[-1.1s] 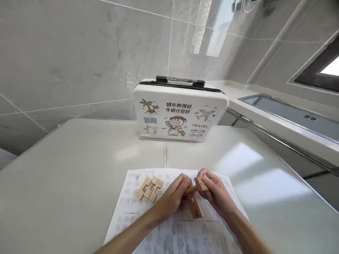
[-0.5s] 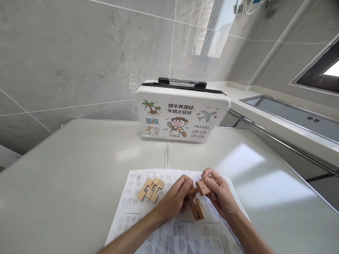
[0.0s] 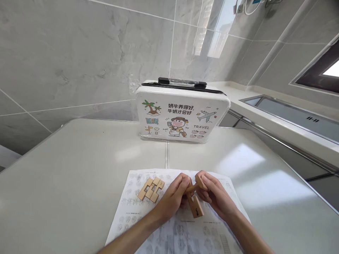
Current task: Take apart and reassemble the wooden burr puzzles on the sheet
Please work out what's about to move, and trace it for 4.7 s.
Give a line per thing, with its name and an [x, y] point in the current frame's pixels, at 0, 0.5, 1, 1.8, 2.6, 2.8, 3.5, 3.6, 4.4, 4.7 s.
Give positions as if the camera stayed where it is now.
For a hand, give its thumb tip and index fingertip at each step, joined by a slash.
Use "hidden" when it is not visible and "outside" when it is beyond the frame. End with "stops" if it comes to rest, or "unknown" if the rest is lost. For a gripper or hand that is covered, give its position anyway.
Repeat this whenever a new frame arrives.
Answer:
dark wooden cross burr puzzle: [195, 196] [191, 191] [187, 190] [184, 194] [182, 197] [183, 198] [196, 178] [199, 170] [216, 163] [216, 163]
left hand: [190, 176]/[188, 191] [187, 175]/[188, 187] [185, 174]/[183, 187] [186, 175]/[192, 182] [185, 175]/[193, 182] [186, 175]/[195, 183] [183, 169]/[196, 179] [183, 168]/[194, 176] [187, 174]/[191, 179] [189, 175]/[191, 181]
right hand: [201, 175]/[202, 188] [200, 174]/[196, 185] [194, 180]/[194, 187] [191, 189]/[196, 194] [188, 199]/[195, 198] [189, 203]/[194, 199] [201, 185]/[201, 200] [202, 177]/[200, 191] [212, 166]/[215, 169] [214, 164]/[214, 167]

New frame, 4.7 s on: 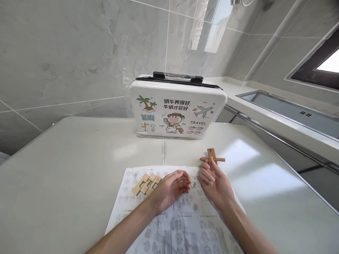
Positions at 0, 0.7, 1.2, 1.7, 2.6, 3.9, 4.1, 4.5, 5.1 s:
light notched wooden puzzle piece: [140, 185] [140, 185] [140, 185] [140, 185] [140, 185] [159, 202] [158, 202] [160, 203] [174, 183]
light notched wooden puzzle piece: [154, 186] [154, 186] [156, 183] [158, 180] [174, 191] [174, 200] [174, 200] [173, 200] [185, 190]
light notched wooden puzzle piece: [148, 184] [148, 184] [148, 184] [148, 184] [148, 184] [167, 199] [167, 199] [167, 199] [180, 186]
left hand: [185, 171]/[188, 178] [201, 198]/[204, 206] [174, 174]/[176, 163] [165, 184]/[176, 167] [174, 170]/[179, 172] [171, 161]/[174, 166] stops
right hand: [210, 160]/[210, 162] [197, 165]/[202, 175] [197, 165]/[200, 174] [197, 165]/[201, 174] [190, 170]/[192, 176] [165, 214]/[157, 199] [167, 213]/[157, 195] [164, 216]/[155, 202] [175, 193]/[171, 177]

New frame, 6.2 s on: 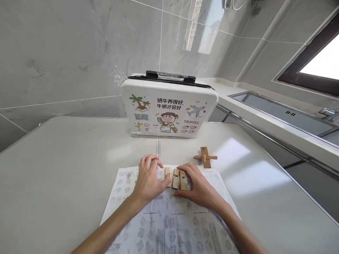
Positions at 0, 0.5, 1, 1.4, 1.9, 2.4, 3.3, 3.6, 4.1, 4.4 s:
light notched wooden puzzle piece: [167, 176] [165, 173] [162, 162] [161, 161] [160, 163] [168, 166] [171, 170] [172, 172] [173, 174] [169, 170]
light notched wooden puzzle piece: [183, 180] [187, 169] [187, 164] [182, 167] [182, 168] [180, 168] [172, 174] [172, 173] [172, 172] [168, 165]
left hand: [166, 174]/[163, 170] [162, 173]/[160, 176] [160, 160]/[160, 165] [163, 160]/[165, 155] [165, 162]/[169, 159] [172, 170]/[175, 161] [176, 180]/[176, 164] [177, 184]/[178, 166] [174, 175]/[177, 166] [170, 167]/[173, 161]
right hand: [176, 194]/[176, 170] [190, 163]/[183, 163] [191, 165]/[184, 158] [186, 172]/[178, 166] [189, 169]/[180, 173] [187, 168]/[179, 162] [179, 176]/[177, 171] [179, 175]/[177, 171] [180, 174]/[178, 169] [181, 171]/[181, 168]

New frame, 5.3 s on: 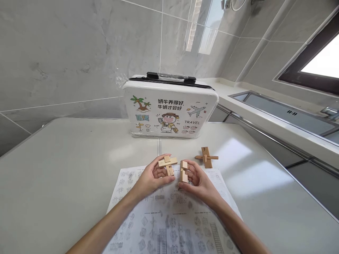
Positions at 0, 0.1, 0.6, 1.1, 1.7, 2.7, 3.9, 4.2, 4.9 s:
light notched wooden puzzle piece: [169, 167] [169, 166] [169, 166] [172, 169] [175, 175] [176, 175] [179, 177] stops
light notched wooden puzzle piece: [168, 162] [168, 161] [168, 162] [171, 166] [175, 174] [175, 171] [179, 174] [178, 175] [179, 178]
light notched wooden puzzle piece: [184, 172] [185, 171] [184, 171] [182, 178] [181, 179] [181, 177] [182, 180] stops
left hand: [175, 178]/[170, 156] [175, 178]/[170, 156] [175, 178]/[170, 156] [178, 184]/[174, 159] [180, 193]/[179, 165] [175, 175]/[177, 165] [177, 187]/[179, 165] [183, 193]/[179, 168] [183, 193]/[182, 169]
right hand: [179, 184]/[181, 163] [180, 183]/[182, 163] [179, 183]/[182, 164] [182, 185]/[174, 176] [182, 181]/[182, 188] [184, 174]/[191, 192] [184, 178]/[185, 184] [183, 183]/[179, 182] [180, 187]/[176, 182]

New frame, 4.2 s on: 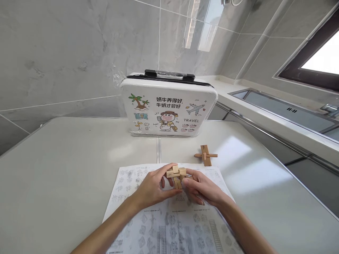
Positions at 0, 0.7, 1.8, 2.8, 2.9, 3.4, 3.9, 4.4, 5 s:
light notched wooden puzzle piece: [176, 176] [178, 178] [174, 178] [213, 170] [215, 170] [211, 172] [212, 173] [211, 169] [211, 173]
light notched wooden puzzle piece: [176, 173] [178, 176] [174, 174] [212, 170] [214, 170] [211, 171] [212, 173] [210, 169] [211, 174]
light notched wooden puzzle piece: [180, 179] [179, 180] [174, 179] [212, 172] [213, 172] [210, 173] [211, 174] [210, 170] [210, 175]
left hand: [182, 191]/[178, 166] [182, 191]/[180, 167] [182, 194]/[179, 166] [158, 160]/[147, 169] [154, 157]/[141, 166] [138, 152]/[127, 164] [135, 152]/[125, 165] stops
right hand: [182, 181]/[177, 180] [179, 185]/[175, 180] [179, 175]/[177, 175] [219, 167]/[225, 182] [220, 168]/[226, 182] [217, 170]/[222, 183] [226, 178]/[224, 182] [208, 170]/[208, 177] [214, 164]/[217, 165]

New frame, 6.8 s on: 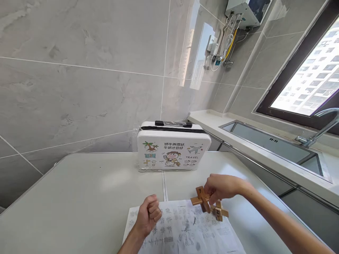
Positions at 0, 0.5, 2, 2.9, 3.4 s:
dark wooden cross burr puzzle: [203, 200] [188, 229] [186, 241] [186, 244] [184, 238]
left hand: [157, 195]/[147, 207] outside/[182, 199] outside/[191, 222] [190, 253]/[189, 221] [182, 238]/[185, 234]
right hand: [214, 205]/[217, 204] [206, 226]/[203, 233] [195, 247]/[186, 235] outside/[185, 229] outside/[181, 225]

